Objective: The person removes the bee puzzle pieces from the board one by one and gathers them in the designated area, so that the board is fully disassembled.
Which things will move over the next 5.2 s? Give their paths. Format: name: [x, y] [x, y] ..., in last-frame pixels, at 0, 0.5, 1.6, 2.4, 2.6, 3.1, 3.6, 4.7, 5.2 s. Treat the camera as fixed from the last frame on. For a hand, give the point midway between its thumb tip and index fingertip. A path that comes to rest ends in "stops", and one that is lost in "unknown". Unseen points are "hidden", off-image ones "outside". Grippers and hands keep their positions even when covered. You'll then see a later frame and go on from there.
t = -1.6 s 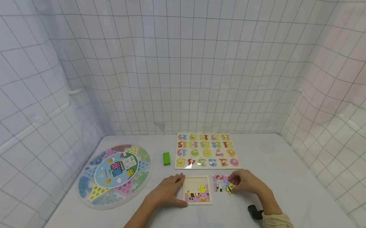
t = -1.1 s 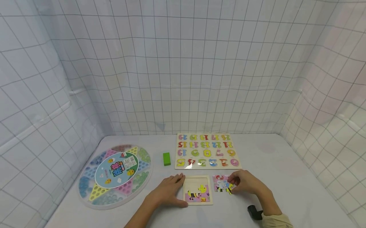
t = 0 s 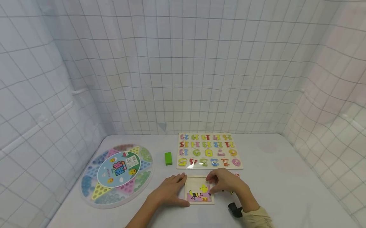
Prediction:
puzzle piece with yellow bee head: [205, 189] [205, 188] [206, 189] [205, 190] [205, 189] [210, 187] [228, 188] [239, 188] [239, 188]
right hand: [202, 187] [198, 190] [200, 191] [199, 192] [199, 191] [206, 188] [223, 188] [234, 188] [234, 188]

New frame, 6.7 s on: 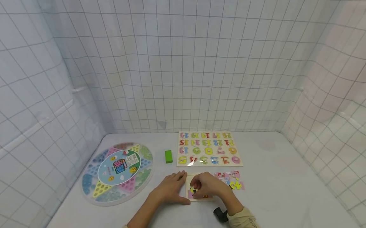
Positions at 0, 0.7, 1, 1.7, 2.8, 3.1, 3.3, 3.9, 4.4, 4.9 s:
puzzle corner piece with bee tail: [192, 194] [192, 193] [192, 193] [192, 193] [192, 193] [194, 193] [197, 193] [213, 191] [221, 193] [221, 194]
right hand: [186, 192] [187, 194] [187, 194] [187, 194] [186, 194] [189, 194] [192, 193] [206, 193] [215, 195] [214, 196]

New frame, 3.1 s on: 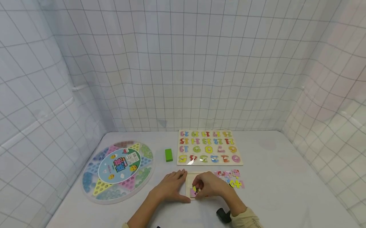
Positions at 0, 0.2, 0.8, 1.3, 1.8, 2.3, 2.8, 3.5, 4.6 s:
puzzle corner piece with bee tail: [194, 191] [197, 192] [213, 190] [221, 192] [221, 193] [221, 193] hidden hidden hidden
right hand: [189, 193] [192, 192] [206, 192] [215, 194] [214, 194] [214, 193] [198, 192] [193, 193] [194, 194]

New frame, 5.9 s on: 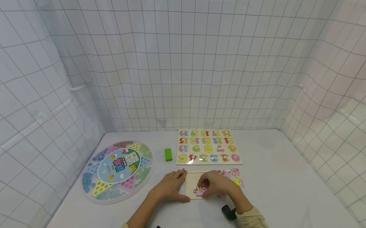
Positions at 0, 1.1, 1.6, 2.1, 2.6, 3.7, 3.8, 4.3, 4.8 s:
puzzle edge piece with bee legs: [200, 192] [231, 192] [231, 193] stops
right hand: [195, 192] [225, 193] [225, 194] [227, 194] [221, 191] [200, 190] stops

